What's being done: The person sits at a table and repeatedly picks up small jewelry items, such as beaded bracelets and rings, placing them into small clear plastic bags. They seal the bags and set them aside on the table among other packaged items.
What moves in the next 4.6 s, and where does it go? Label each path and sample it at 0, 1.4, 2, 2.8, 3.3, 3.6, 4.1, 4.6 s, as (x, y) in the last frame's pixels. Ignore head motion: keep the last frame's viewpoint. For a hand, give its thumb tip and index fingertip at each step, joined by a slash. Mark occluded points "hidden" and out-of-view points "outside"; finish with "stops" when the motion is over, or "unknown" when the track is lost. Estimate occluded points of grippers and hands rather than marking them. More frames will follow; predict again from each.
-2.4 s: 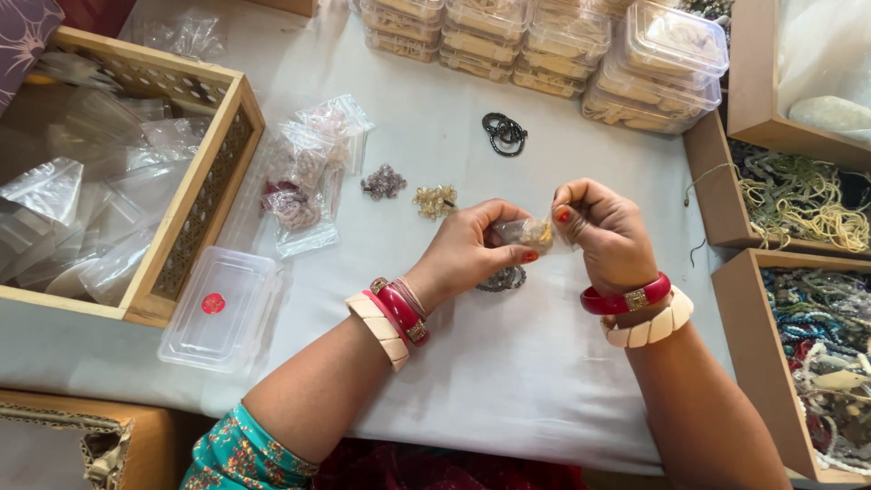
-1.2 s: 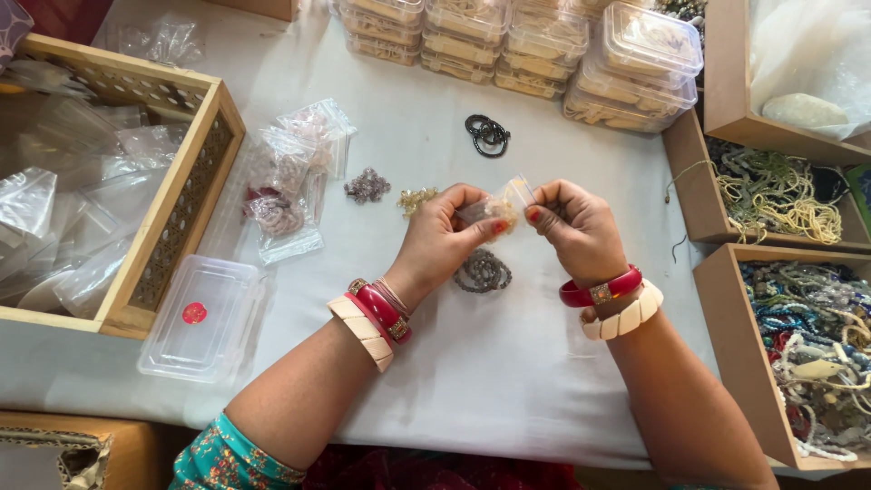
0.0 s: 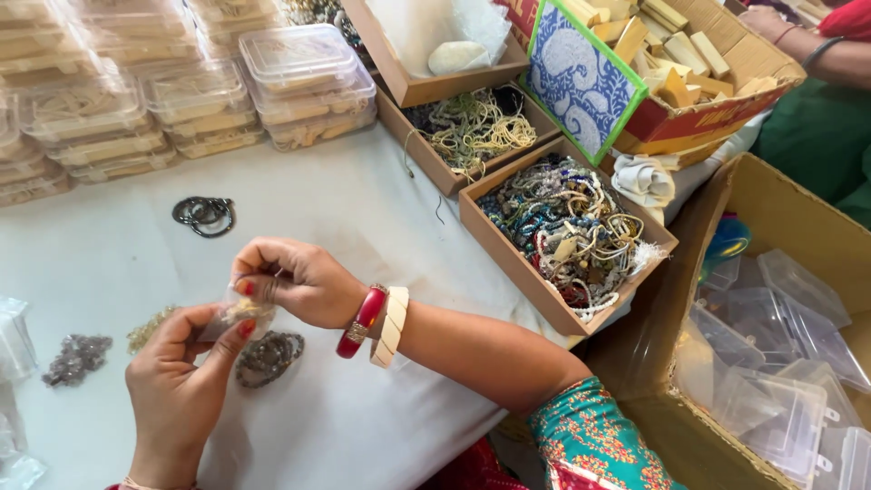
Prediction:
small clear bag of pale beads: (241, 316) (221, 297) (159, 303) outside stops
left hand: (244, 327)/(231, 309) (205, 311)/(205, 301) (137, 306)/(118, 284) outside outside outside outside outside
right hand: (243, 285)/(243, 281) (235, 309)/(225, 296) (293, 234)/(290, 222) (284, 262)/(274, 244) (289, 252)/(284, 233) (301, 241)/(299, 226) (300, 246)/(297, 229) (307, 248)/(301, 227)

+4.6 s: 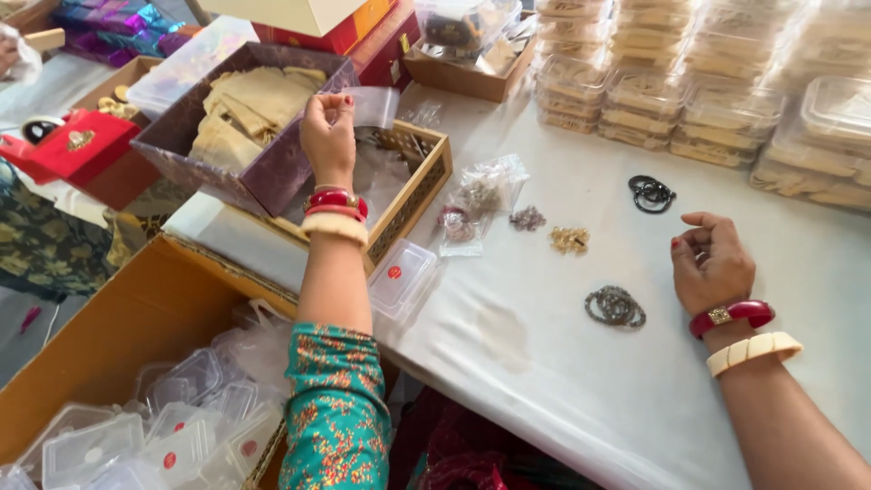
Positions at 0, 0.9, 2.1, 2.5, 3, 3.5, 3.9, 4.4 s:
small clear zip bag: (372, 106) (626, 235) (600, 245) (598, 250) (594, 255) (596, 263) (599, 258) (574, 232)
left hand: (347, 96)/(343, 103) (612, 226)/(609, 229) (606, 248)/(606, 202) (593, 247)/(613, 215) (597, 252)/(613, 218) (600, 269)/(616, 238) (596, 274)/(613, 249) (566, 229)/(573, 221)
right hand: (680, 238)/(690, 219) (635, 249)/(636, 255) (604, 249)/(613, 245) (596, 255)/(600, 245) (590, 258)/(601, 243) (606, 270)/(601, 267) (593, 271)/(588, 269) (645, 249)/(644, 234)

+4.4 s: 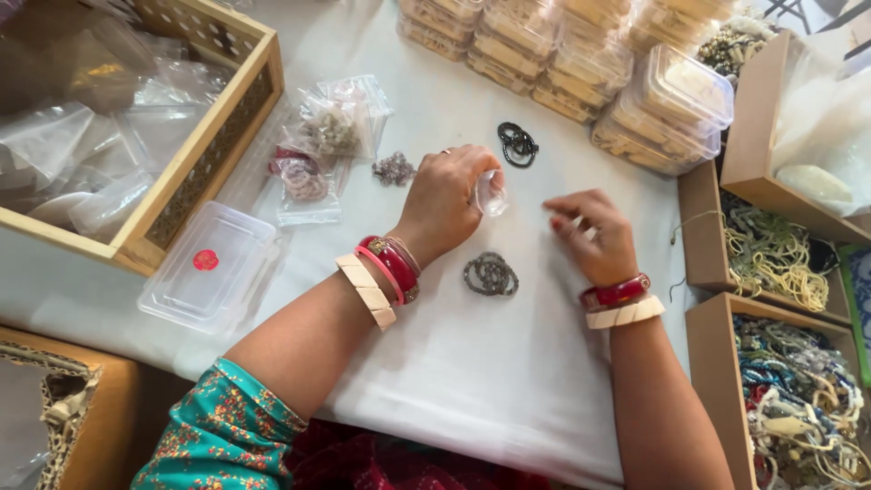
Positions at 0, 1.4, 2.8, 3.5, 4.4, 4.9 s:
small clear zip bag: (490, 193) (524, 230) (522, 243) (543, 231) (538, 240) (529, 235)
bunch of grey beaded bracelets: (490, 275) (575, 227) (523, 243) (545, 224) (541, 232) (528, 241)
left hand: (478, 187)/(491, 179) (526, 228)/(527, 219) (545, 268)/(545, 251) (552, 248)/(565, 238) (553, 232)/(568, 214) (541, 218)/(551, 191)
right hand: (554, 216)/(554, 198) (569, 231)/(583, 211) (536, 244)/(539, 232) (576, 223)/(566, 204) (560, 223)/(569, 204) (536, 235)/(551, 217)

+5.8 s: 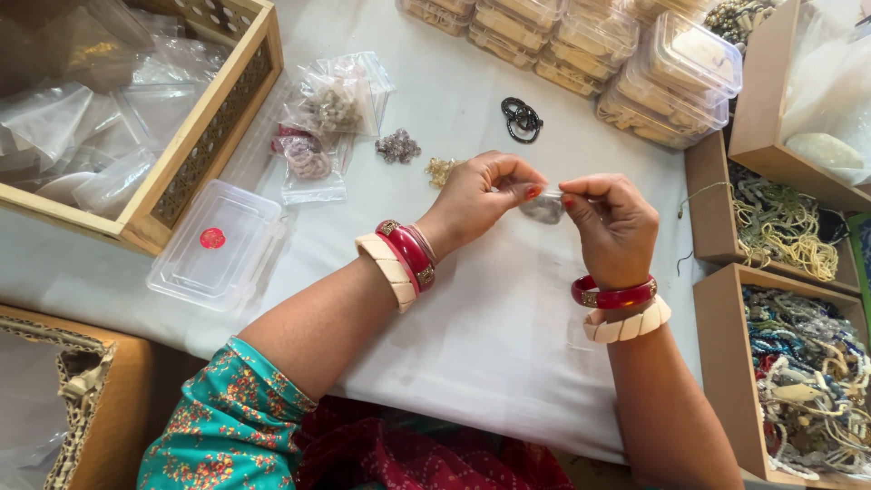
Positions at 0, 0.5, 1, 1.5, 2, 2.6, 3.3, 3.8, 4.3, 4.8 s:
small clear zip bag: (543, 204) (528, 209) (528, 211) (526, 210) (526, 207) (434, 107) (388, 71) (377, 77) stops
bunch of grey beaded bracelets: (543, 208) (528, 212) (528, 214) (526, 214) (526, 211) (435, 107) (387, 74) (376, 78) stops
left hand: (539, 191)/(542, 186) (535, 193)/(526, 188) (528, 193)/(522, 189) (532, 196)/(525, 191) (537, 195)/(524, 187) (438, 100)/(439, 84) (380, 21)/(378, 0) outside (166, 112)/(159, 67) outside
right hand: (566, 195)/(569, 187) (556, 199)/(563, 194) (558, 197)/(559, 195) (546, 198)/(553, 195) (553, 197)/(556, 197) (570, 186)/(573, 173) (558, 197)/(560, 186) (562, 186)/(562, 191) (551, 199)/(549, 196) (552, 200)/(549, 197)

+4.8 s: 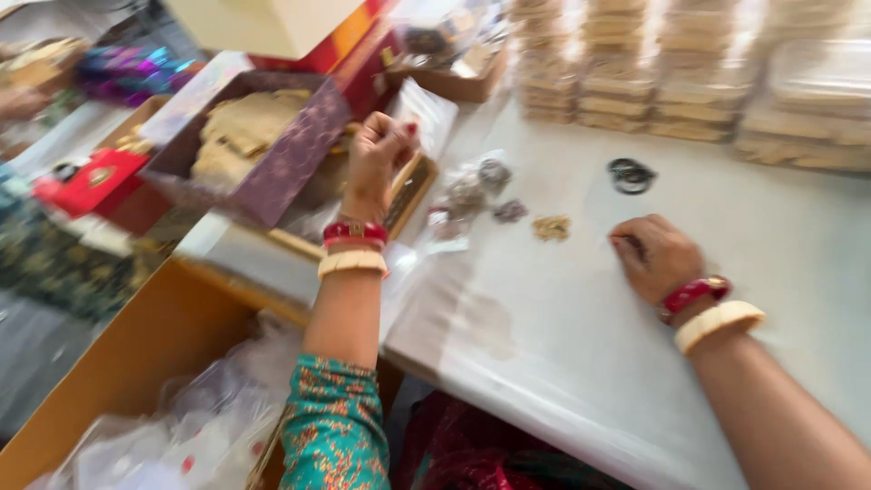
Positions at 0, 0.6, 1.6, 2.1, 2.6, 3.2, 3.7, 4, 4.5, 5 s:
small clear zip bag: (425, 118) (589, 224) (597, 236) (583, 236) (582, 220) (599, 235) (594, 234) (594, 237) (589, 240) (586, 231)
left hand: (408, 124)/(396, 134) (578, 225)/(560, 221) (577, 242)/(576, 239) (586, 244)/(565, 240) (576, 236)/(566, 232) (586, 239)/(564, 233) (593, 251)/(575, 238) (592, 250)/(584, 244) (593, 249)/(587, 245) (583, 234)/(586, 230)
right hand: (618, 237)/(617, 235) (628, 239)/(630, 222) (618, 238)/(622, 234) (587, 234)/(588, 219) (592, 238)/(597, 213) (614, 224)/(619, 223) (603, 237)/(612, 216) (604, 235)/(612, 226) (599, 241)/(598, 229) (591, 239)/(594, 224)

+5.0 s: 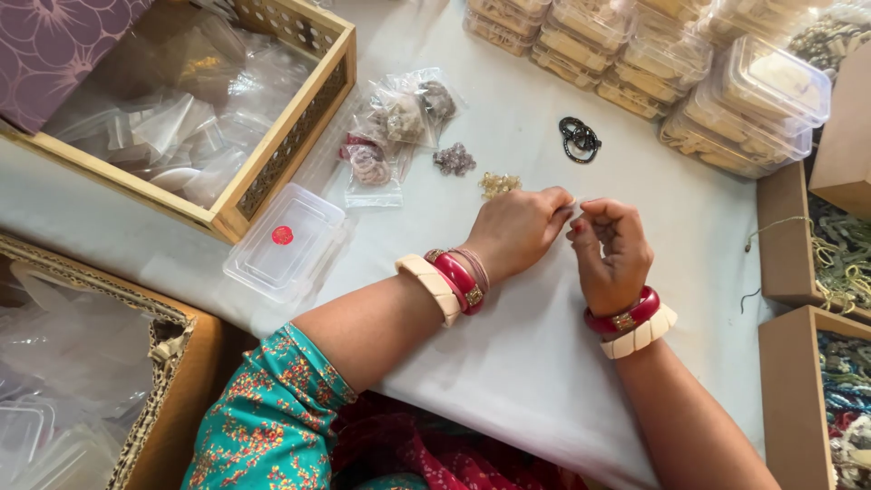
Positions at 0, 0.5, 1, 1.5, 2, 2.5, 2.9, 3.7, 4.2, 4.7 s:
small clear zip bag: (573, 211) (577, 221) (573, 221) (570, 211) (566, 199) (570, 199) (585, 221) (569, 178) (509, 108) (518, 143)
bunch of yellow chip bracelets: (499, 186) (499, 186) (499, 186) (499, 186) (499, 186) (499, 186) (499, 186) (499, 186) (499, 186) (548, 181)
left hand: (567, 213)/(566, 206) (561, 227)/(565, 218) (570, 220)/(561, 214) (570, 223)/(558, 220) (572, 206)/(562, 206) (571, 207)/(559, 209) (570, 231)/(559, 228) (557, 174)/(565, 162) (492, 107)/(500, 75) (508, 146)/(516, 124)
right hand: (580, 222)/(591, 207) (578, 222)/(584, 222) (587, 216)/(588, 213) (582, 217)/(586, 210) (573, 224)/(575, 194) (568, 225)/(572, 208) (597, 212)/(592, 206) (595, 222)/(595, 211) (497, 216)/(513, 164) (551, 183)/(549, 168)

